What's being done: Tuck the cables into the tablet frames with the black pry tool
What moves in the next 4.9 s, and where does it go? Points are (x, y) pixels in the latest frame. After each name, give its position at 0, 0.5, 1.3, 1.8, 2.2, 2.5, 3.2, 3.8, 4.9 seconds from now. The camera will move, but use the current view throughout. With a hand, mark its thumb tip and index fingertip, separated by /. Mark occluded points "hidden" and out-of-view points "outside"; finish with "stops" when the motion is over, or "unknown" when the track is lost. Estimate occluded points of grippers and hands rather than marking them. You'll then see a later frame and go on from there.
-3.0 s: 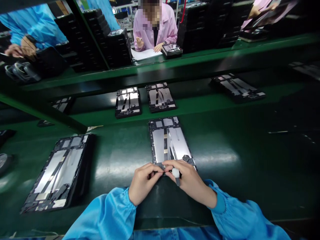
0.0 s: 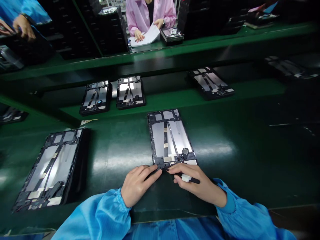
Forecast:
black pry tool with white tape: (186, 178) (199, 183) (181, 150) (173, 149) (174, 148) (176, 148) (186, 152) (188, 152) (200, 135)
open tablet frame with cables: (170, 139) (171, 139) (168, 139) (167, 139) (166, 138) (167, 138) (168, 137) (168, 136) (153, 86)
open tablet frame with cables: (95, 97) (95, 97) (95, 97) (95, 97) (95, 97) (95, 97) (95, 97) (95, 97) (79, 95)
left hand: (152, 177)/(160, 170) (177, 207)/(185, 202) (156, 181)/(162, 176) (153, 177)/(158, 172) (153, 176)/(158, 172) (152, 178)/(161, 170) (153, 175)/(164, 168) (156, 173)/(167, 166) (76, 101)/(74, 104)
right hand: (174, 176)/(168, 175) (188, 187)/(191, 190) (168, 155)/(174, 157) (163, 154)/(167, 156) (163, 154)/(167, 155) (166, 153)/(170, 156) (175, 154)/(178, 159) (177, 154)/(180, 159) (192, 132)/(189, 135)

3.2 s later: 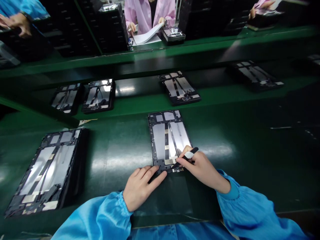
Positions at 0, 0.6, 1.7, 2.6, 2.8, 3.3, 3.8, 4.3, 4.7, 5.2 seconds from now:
black pry tool with white tape: (188, 155) (190, 155) (202, 138) (216, 143) (212, 152) (197, 173) (175, 172) (172, 174) (172, 172) (184, 179)
open tablet frame with cables: (170, 140) (170, 139) (156, 86) stops
open tablet frame with cables: (66, 99) (66, 99) (78, 95) (164, 153) (186, 150) (181, 148) (175, 142) (174, 141) (173, 141) (171, 141)
left hand: (154, 178)/(164, 172) (157, 176)/(167, 169) (73, 100)/(71, 103) (146, 163)/(146, 169) (170, 175)/(172, 177) (159, 167)/(161, 168) (158, 169)/(159, 170) (152, 176)/(159, 169) stops
right hand: (177, 157)/(180, 163) (179, 157)/(182, 162) (194, 134)/(191, 137) (208, 136)/(197, 129) (205, 148)/(196, 140) (189, 167)/(179, 157) (166, 167)/(160, 163) (166, 168)/(157, 163) (167, 167)/(158, 161) (173, 174)/(169, 174)

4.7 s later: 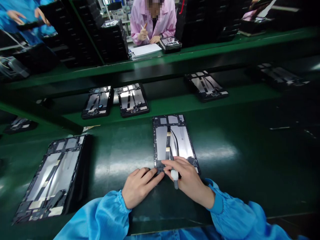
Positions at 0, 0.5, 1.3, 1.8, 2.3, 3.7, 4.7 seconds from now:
black pry tool with white tape: (174, 175) (187, 182) (187, 183) (203, 191) (209, 175) (186, 151) (190, 158)
left hand: (154, 180)/(162, 173) (155, 179)/(162, 172) (154, 180)/(161, 174) (180, 217)/(188, 213) (179, 213)/(189, 212) (154, 179)/(163, 173) (156, 178)/(165, 171)
right hand: (169, 170)/(161, 164) (176, 177)/(172, 177) (175, 181)/(170, 179) (190, 195)/(194, 198) (192, 178)/(195, 183) (173, 156)/(176, 159) (179, 159)/(183, 165)

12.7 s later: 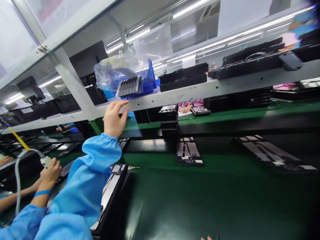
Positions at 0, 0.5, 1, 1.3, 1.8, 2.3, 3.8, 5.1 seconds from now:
black pry tool with white tape: hidden (224, 180) (226, 180) outside outside outside outside outside
open tablet frame with cables: (189, 151) (184, 148) (197, 165) (212, 209) (211, 203) (209, 198) (209, 200) (208, 202)
left hand: (128, 112)/(129, 107) (175, 158)/(171, 155) (181, 176)/(180, 171) outside/(193, 222) outside outside outside outside

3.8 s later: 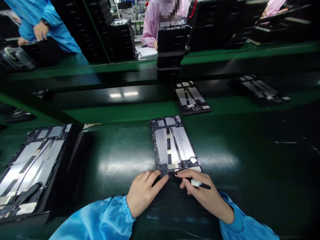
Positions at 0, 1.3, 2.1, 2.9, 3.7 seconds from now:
black pry tool with white tape: (195, 183) (194, 186) (193, 163) (178, 155) (191, 159)
left hand: (158, 182)/(167, 175) (160, 214)/(165, 205) (159, 201)/(165, 196) (158, 183)/(164, 179) (157, 182)/(166, 177)
right hand: (183, 178)/(177, 177) (179, 191)/(182, 192) (176, 169)/(179, 173) (167, 162)/(172, 164) (178, 162)/(181, 168)

